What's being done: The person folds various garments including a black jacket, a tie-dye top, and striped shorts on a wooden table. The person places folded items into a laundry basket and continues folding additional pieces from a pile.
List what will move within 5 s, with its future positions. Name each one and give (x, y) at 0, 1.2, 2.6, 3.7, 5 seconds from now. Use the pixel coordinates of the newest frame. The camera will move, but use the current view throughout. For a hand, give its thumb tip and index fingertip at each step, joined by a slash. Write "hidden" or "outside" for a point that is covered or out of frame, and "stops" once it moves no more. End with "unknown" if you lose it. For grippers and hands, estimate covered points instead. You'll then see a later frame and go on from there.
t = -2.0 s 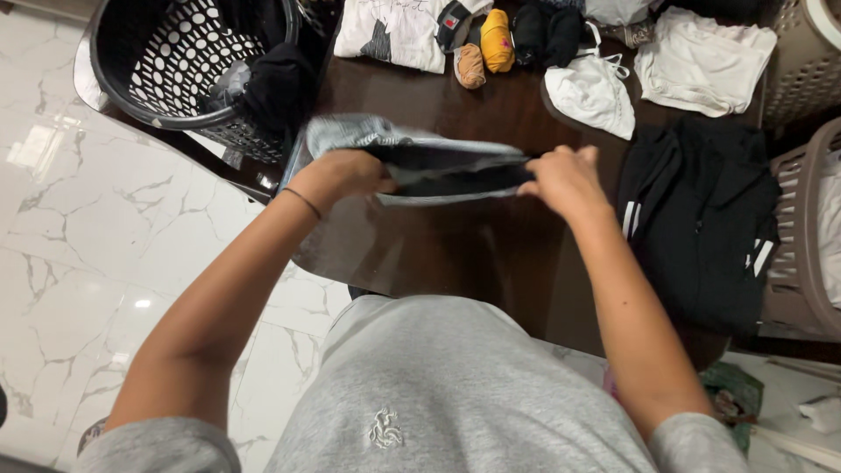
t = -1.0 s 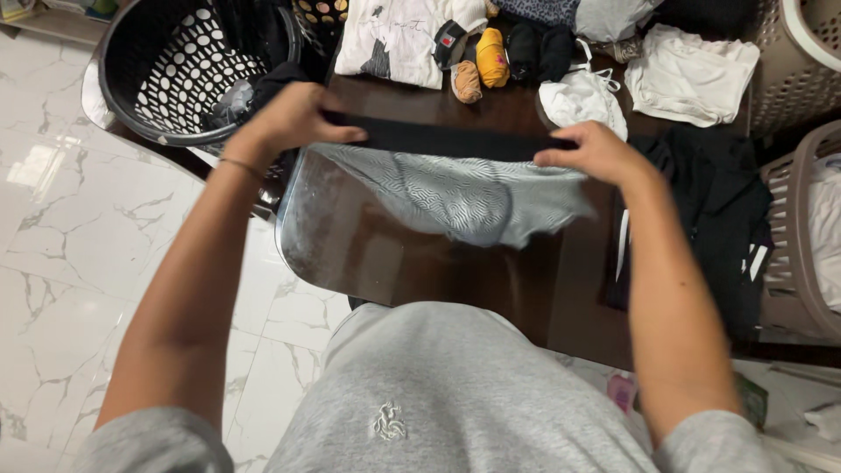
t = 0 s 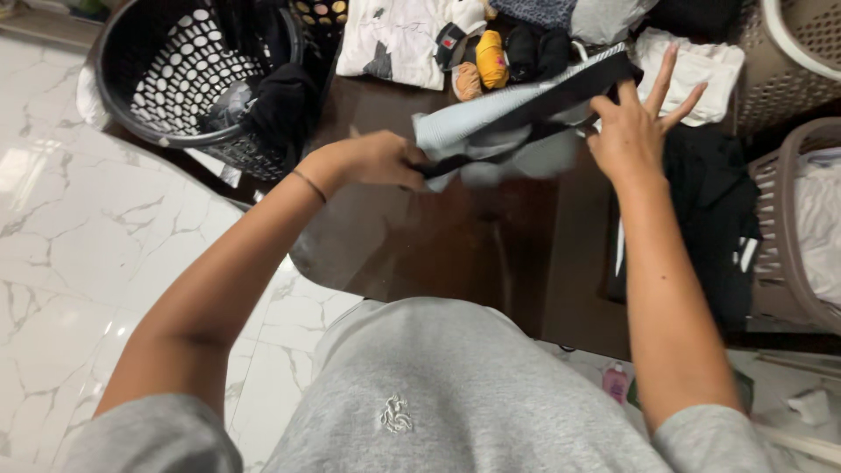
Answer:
gray patterned briefs with black waistband: (513, 129) (479, 134) (479, 199) (462, 183) (629, 305)
left hand: (413, 194)/(407, 175) (382, 99)/(370, 83) (487, 139)/(482, 137) (437, 243)/(456, 216) (559, 233)/(569, 259)
right hand: (591, 146)/(591, 126) (610, 143)/(615, 136) (519, 228)/(532, 204) (470, 250)/(485, 220) (687, 315)/(665, 279)

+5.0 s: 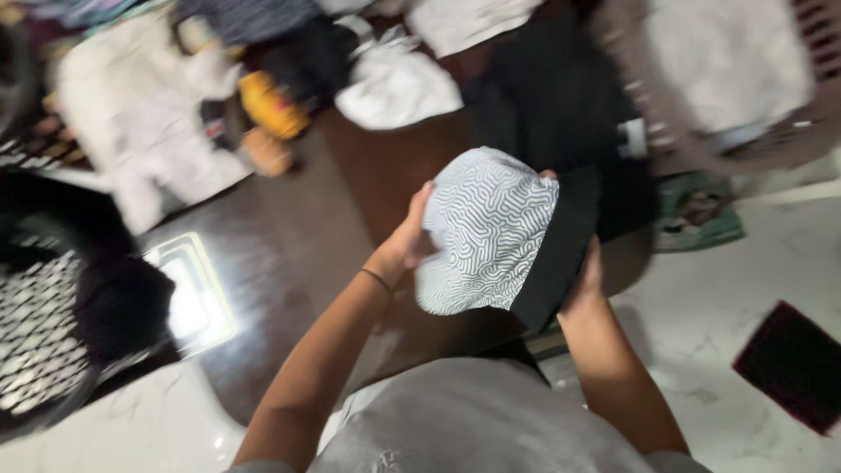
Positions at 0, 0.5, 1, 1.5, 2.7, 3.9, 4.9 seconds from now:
gray patterned briefs with black waistband: (502, 236) (736, 72) (724, 55) (609, 1) stops
black and white striped shorts: hidden hidden hidden hidden (53, 353) outside (272, 200)
left hand: (430, 182)/(466, 194) (633, 53)/(633, 7) (607, 151)/(641, 104) (493, 198)/(517, 155) outside outside (323, 260)/(319, 238)
right hand: (579, 200)/(543, 172) (744, 142)/(746, 118) (630, 150)/(687, 112) (500, 182)/(517, 125) (102, 302)/(83, 302) outside (292, 189)/(277, 166)

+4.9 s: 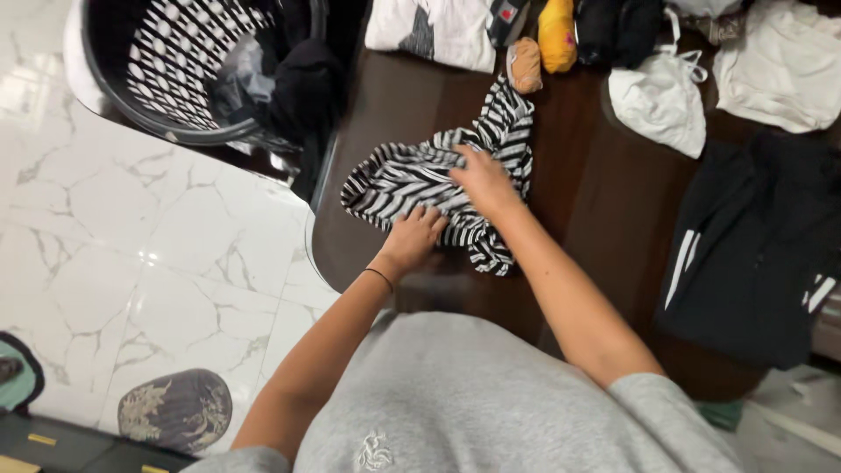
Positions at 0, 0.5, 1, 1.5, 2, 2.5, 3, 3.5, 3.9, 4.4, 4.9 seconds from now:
black and white striped shorts: (447, 184) (464, 137) (503, 123) (514, 138) (499, 137) (508, 173) (559, 122) (555, 77) (547, 176) (543, 181) (501, 188)
left hand: (430, 245)/(437, 226) (333, 131)/(362, 125) (322, 77)/(305, 57) (285, 71)/(246, 46) (340, 38)/outside (570, 84)/(561, 57) (349, 3)/outside outside (434, 19)/(459, 23) (533, 105)/(546, 89) (444, 95)/(444, 68)
right hand: (452, 177)/(452, 152) (598, 118)/(588, 108) (665, 95)/(701, 72) (708, 86)/(752, 81) (660, 54)/(695, 34) (572, 101)/(575, 84) outside outside (705, 49)/(728, 47) (556, 189)/(557, 86) (613, 172)/(621, 123)

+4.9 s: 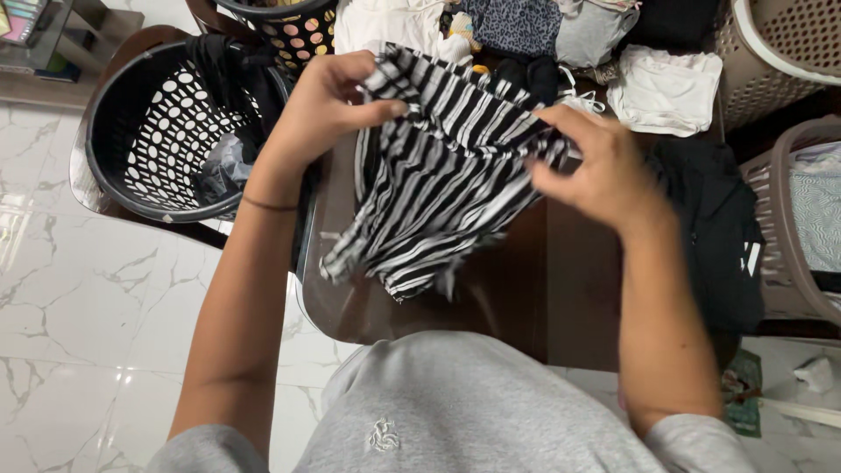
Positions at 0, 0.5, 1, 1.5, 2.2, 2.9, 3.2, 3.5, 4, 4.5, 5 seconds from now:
black and white striped shorts: (440, 171) (456, 177) (456, 200) (457, 184) (784, 190) (764, 218) (767, 226) outside stops
left hand: (396, 113)/(396, 93) (389, 246)/(387, 200) (419, 211)/(409, 191) (437, 211)/(427, 208) (705, 208)/(678, 166) (680, 238)/(701, 206) (686, 244)/(712, 208) (677, 220)/(726, 206) (479, 240)/(494, 214) (316, 250)/(323, 212) (183, 188)/(191, 172)
right hand: (540, 167)/(539, 129) (537, 268)/(530, 242) (511, 217)/(527, 186) (483, 220)/(503, 214) (812, 226)/(830, 198) (681, 247)/(738, 212) (690, 252)/(745, 220) (716, 209)/(748, 179) (489, 222)/(500, 180) (331, 215)/(310, 181) (257, 180)/(247, 170)

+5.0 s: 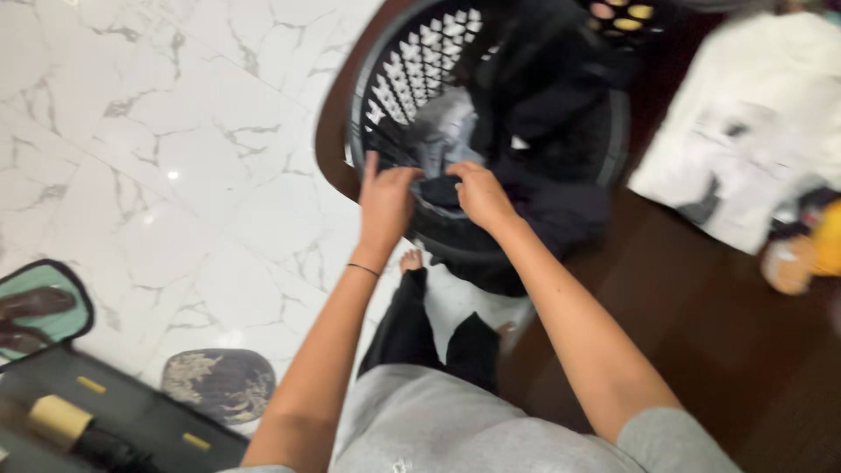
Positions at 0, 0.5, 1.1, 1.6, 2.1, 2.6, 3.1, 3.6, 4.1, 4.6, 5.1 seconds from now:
light gray-blue pants: (444, 134) (448, 163) (600, 96) (596, 230) (737, 326) (781, 337) (806, 387) (794, 375) (792, 396) (795, 391) (791, 387)
left hand: (404, 188)/(421, 174) (420, 192)/(429, 178) (453, 154)/(401, 122) (633, 272)/(616, 202) (728, 356)/(724, 306) (746, 306)/(734, 275) outside (818, 388)/(769, 360) outside/(820, 364) outside (832, 387)/(797, 355)
right hand: (460, 185)/(451, 168) (435, 221)/(435, 209) outside/(829, 30) (720, 227)/(704, 200) outside outside outside outside outside outside outside

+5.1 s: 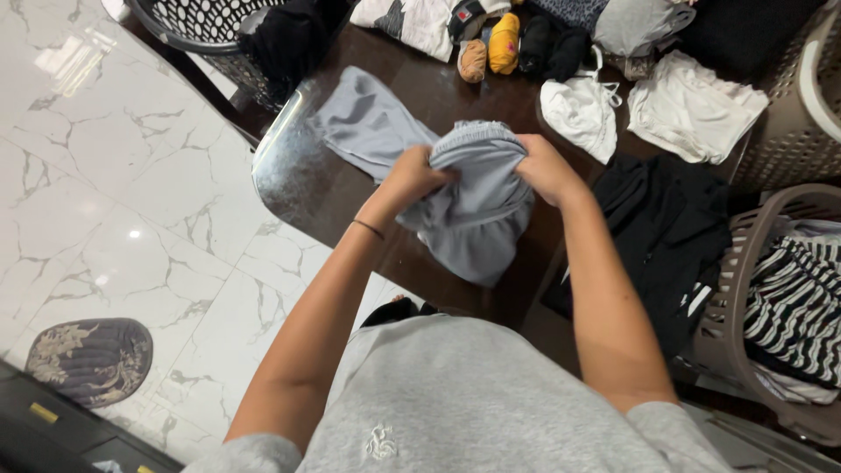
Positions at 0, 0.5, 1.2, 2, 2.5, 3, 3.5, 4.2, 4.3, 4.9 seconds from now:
light gray-blue pants: (463, 191) (466, 181) (464, 174) (461, 181) (475, 181) (478, 172) (488, 159) (529, 187) (534, 179) (554, 198)
left hand: (463, 171)/(458, 161) (444, 150)/(444, 147) (460, 166)/(455, 148) (448, 169)/(450, 142) (458, 184)/(464, 176) (471, 159)/(484, 143) (380, 67)/(388, 78) (424, 141)/(435, 130) (395, 103)/(398, 89) (448, 136)/(466, 127)
right hand: (493, 160)/(484, 145) (481, 163)/(476, 135) (490, 141)/(484, 117) (478, 151)/(470, 136) (507, 137)/(499, 123) (524, 137)/(537, 112) (785, 221)/(795, 216) (578, 200)/(577, 197) (605, 191)/(599, 195) (732, 248)/(736, 247)

